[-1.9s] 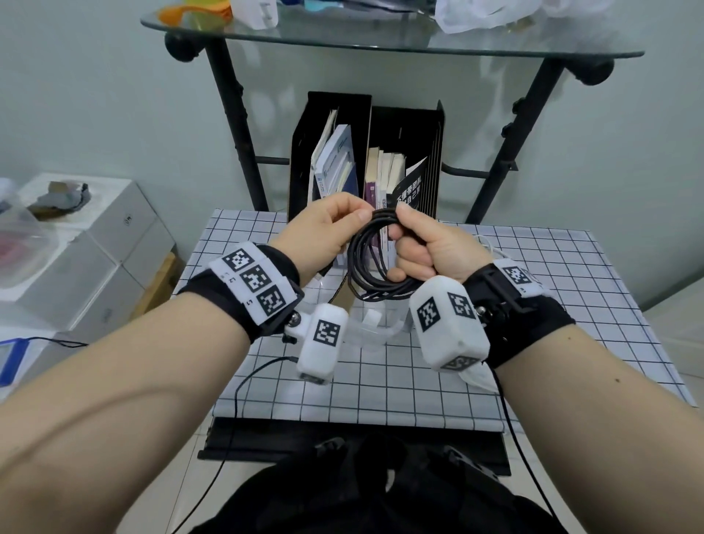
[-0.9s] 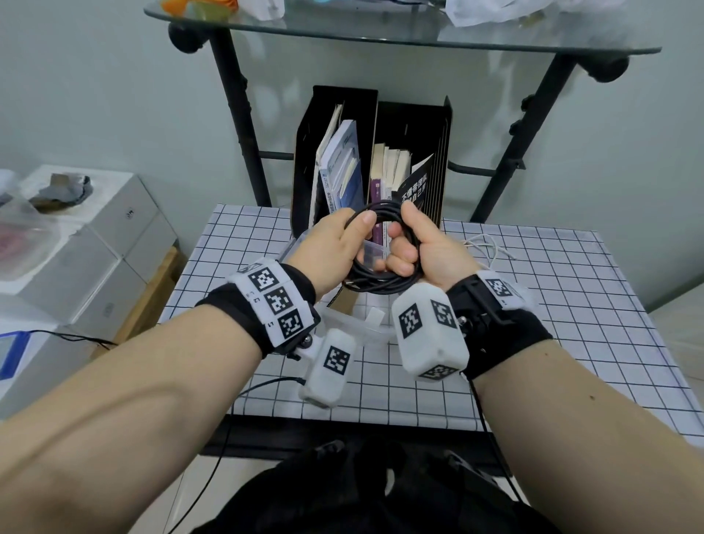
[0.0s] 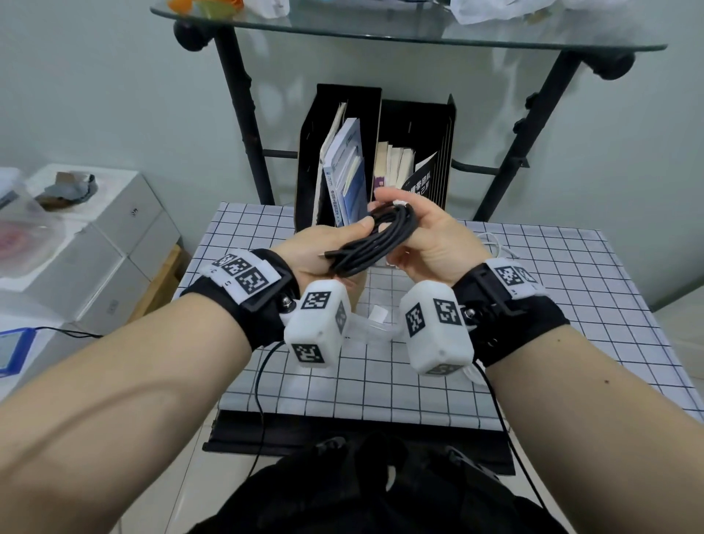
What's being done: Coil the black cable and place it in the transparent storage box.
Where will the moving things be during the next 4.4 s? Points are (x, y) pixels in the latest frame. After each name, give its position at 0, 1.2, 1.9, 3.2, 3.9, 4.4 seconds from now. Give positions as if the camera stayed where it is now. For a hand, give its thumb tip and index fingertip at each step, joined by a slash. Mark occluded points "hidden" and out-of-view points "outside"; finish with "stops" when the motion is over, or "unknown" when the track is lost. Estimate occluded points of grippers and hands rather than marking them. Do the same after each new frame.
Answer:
black cable: (376, 240) (396, 228) (422, 225) (380, 220) (376, 223) (373, 235)
left hand: (373, 221)/(375, 247) (365, 257)/(369, 243) (374, 270)/(370, 262) (381, 220)/(373, 215) (366, 215)/(377, 220) (358, 221)/(369, 224)
right hand: (380, 240)/(373, 201) (407, 238)/(404, 248) (430, 250)/(425, 251) (396, 239)/(398, 238) (390, 210)/(392, 215) (371, 233)/(367, 227)

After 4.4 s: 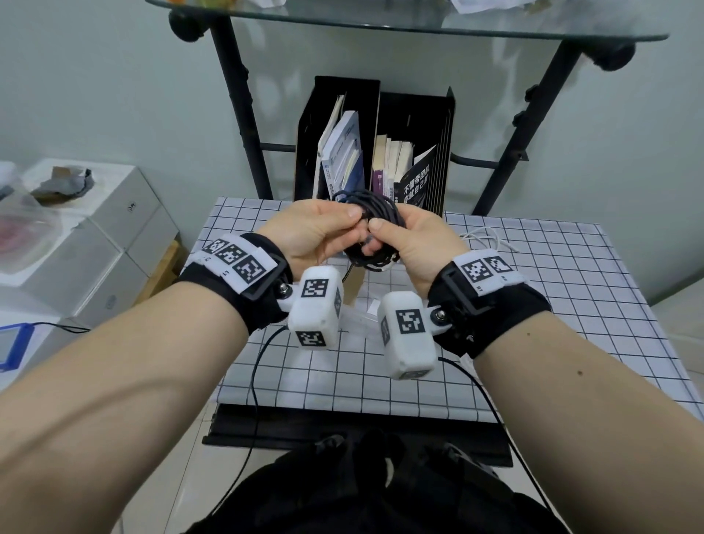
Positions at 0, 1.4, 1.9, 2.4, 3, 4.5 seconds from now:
black cable: (372, 228) (382, 262) (344, 256) (334, 275) (336, 272) (349, 282)
transparent storage box: (363, 291) (363, 291) (363, 291) (353, 275) (366, 273) (366, 273)
left hand: (356, 214)/(368, 217) (368, 232)/(379, 231) (322, 247)/(326, 238) (316, 266)/(318, 259) (314, 265)/(315, 258) (332, 272)/(328, 271)
right hand: (370, 225)/(365, 220) (391, 224)/(387, 237) (398, 239)/(381, 262) (405, 255)/(390, 288) (377, 250)/(376, 257) (376, 244)/(367, 267)

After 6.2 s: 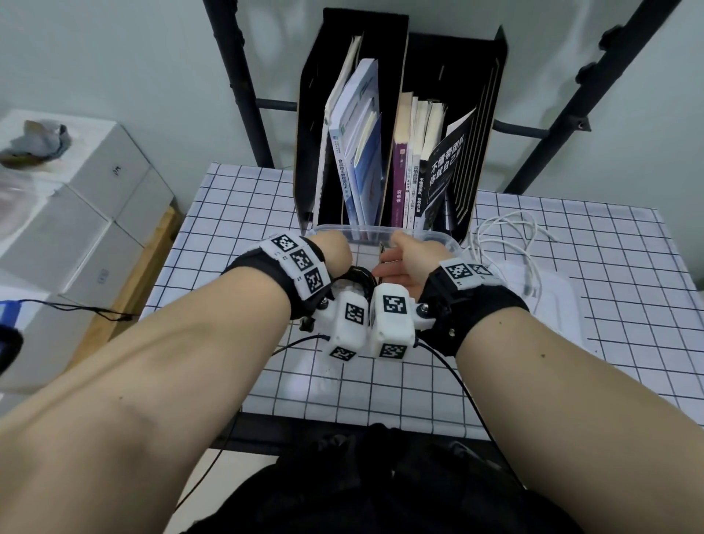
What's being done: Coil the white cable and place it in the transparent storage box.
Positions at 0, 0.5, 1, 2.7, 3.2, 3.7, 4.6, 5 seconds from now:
black cable: (356, 280) hidden hidden (352, 294) stops
white cable: (509, 244) (509, 244) (509, 244) hidden (526, 274) (522, 278) (485, 229) (462, 181)
left hand: (348, 258)/(346, 261) (376, 256)/(395, 256) (455, 293)/(476, 289) unknown
right hand: (391, 235)/(377, 261) (453, 233)/(429, 256) (569, 304)/(542, 317) (634, 327)/(589, 325) (607, 341)/(596, 354) (605, 308)/(594, 319) (517, 260)/(519, 266) (538, 249)/(523, 267)

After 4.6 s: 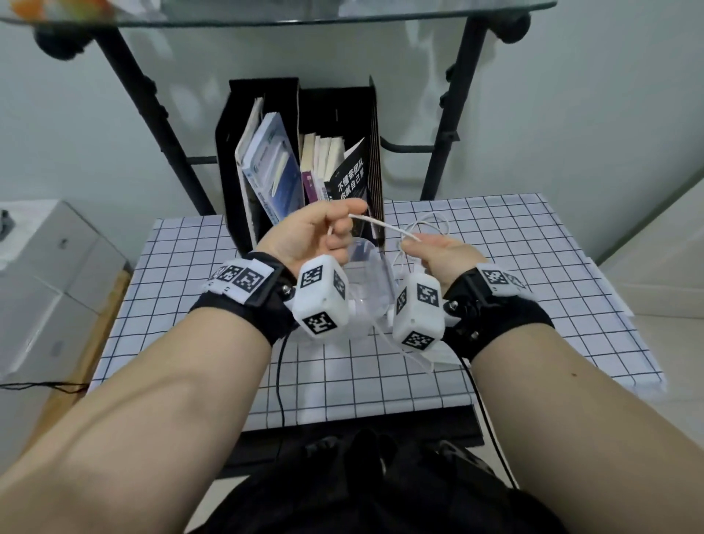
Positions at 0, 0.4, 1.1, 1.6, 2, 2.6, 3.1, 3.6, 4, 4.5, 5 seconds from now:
white cable: (387, 227) (358, 193) (315, 198) (276, 202) (317, 217) (339, 243) (332, 243) (327, 245) (328, 241) (327, 253) (329, 244)
left hand: (350, 211)/(364, 208) (291, 194)/(297, 186) (331, 229)/(341, 235) (297, 217)/(291, 223) (316, 283)/(318, 289) (330, 299)/(342, 299) (320, 260)/(324, 257) (313, 242)/(313, 243) (324, 234)/(320, 223) (311, 225)/(317, 238) (306, 212)/(320, 233)
right hand: (393, 238)/(400, 244) (406, 227)/(405, 245) (338, 246)/(329, 255) (328, 246)/(319, 269) (336, 219)/(316, 217) (329, 216)/(311, 224) (325, 235)/(310, 243) (332, 233)/(322, 248) (323, 214)/(323, 253) (345, 204)/(332, 237) (345, 197)/(348, 216)

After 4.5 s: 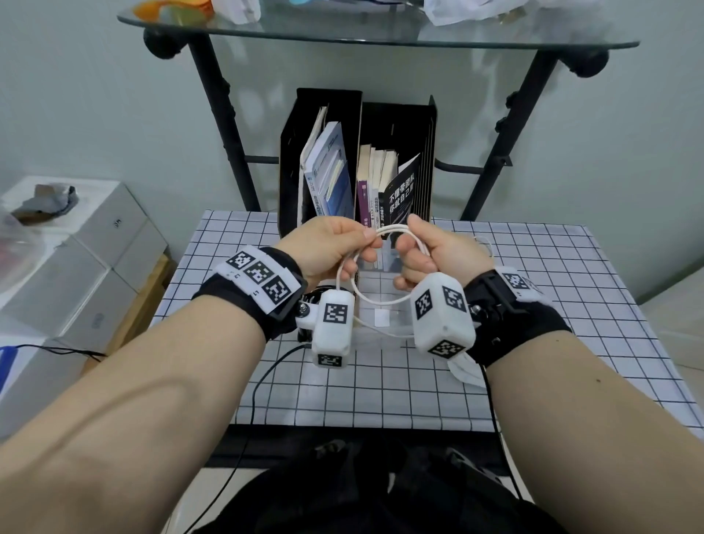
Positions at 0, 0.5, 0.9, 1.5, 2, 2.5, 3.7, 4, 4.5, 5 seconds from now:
white cable: (387, 262) (391, 254) (431, 208) (445, 203) (503, 213) (525, 199) (438, 245) (419, 259) (425, 268) (422, 270)
left hand: (372, 234)/(378, 246) (370, 220)/(381, 242) (377, 250)/(390, 264) (392, 262)/(404, 266) (436, 304)/(446, 313) (467, 226)/(487, 244) (418, 289)/(434, 285) (421, 263)/(419, 260) (407, 257)/(412, 254) (413, 235)/(428, 243)
right hand: (409, 217)/(395, 247) (413, 210)/(417, 229) (475, 180)/(494, 199) (492, 180)/(489, 181) (564, 189)/(564, 190) (586, 182)/(585, 185) (432, 211)/(416, 221) (417, 239)/(411, 256) (428, 241)/(422, 261) (435, 224)/(437, 252)

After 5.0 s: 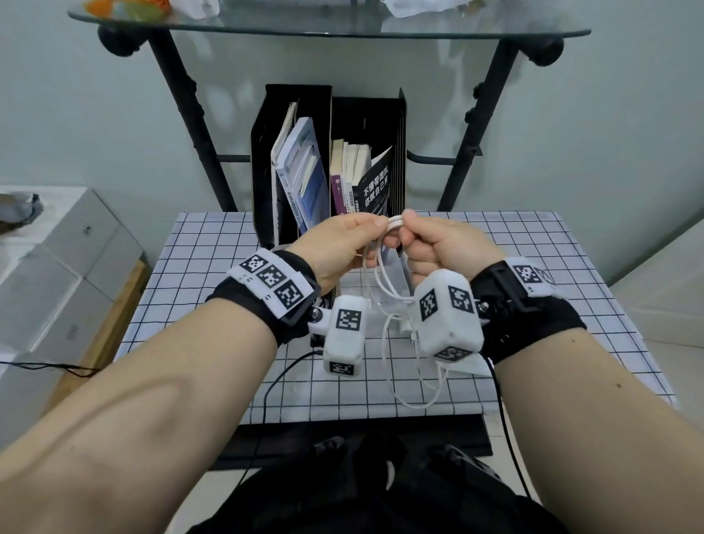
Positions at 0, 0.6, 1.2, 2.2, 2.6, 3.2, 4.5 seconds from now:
white cable: (395, 259) (407, 240) (451, 170) (464, 162) (471, 156) (491, 146) (430, 209)
left hand: (385, 225)/(399, 232) (389, 209)/(403, 218) (405, 277)/(421, 274) (418, 239)/(429, 243) (435, 193)/(451, 193) (392, 187)/(409, 186) (415, 256)/(416, 256)
right hand: (404, 213)/(407, 240) (422, 197)/(406, 220) (504, 101)/(503, 136) (533, 97)/(526, 129) (546, 93)/(538, 126) (572, 91)/(565, 120) (403, 196)/(390, 201)

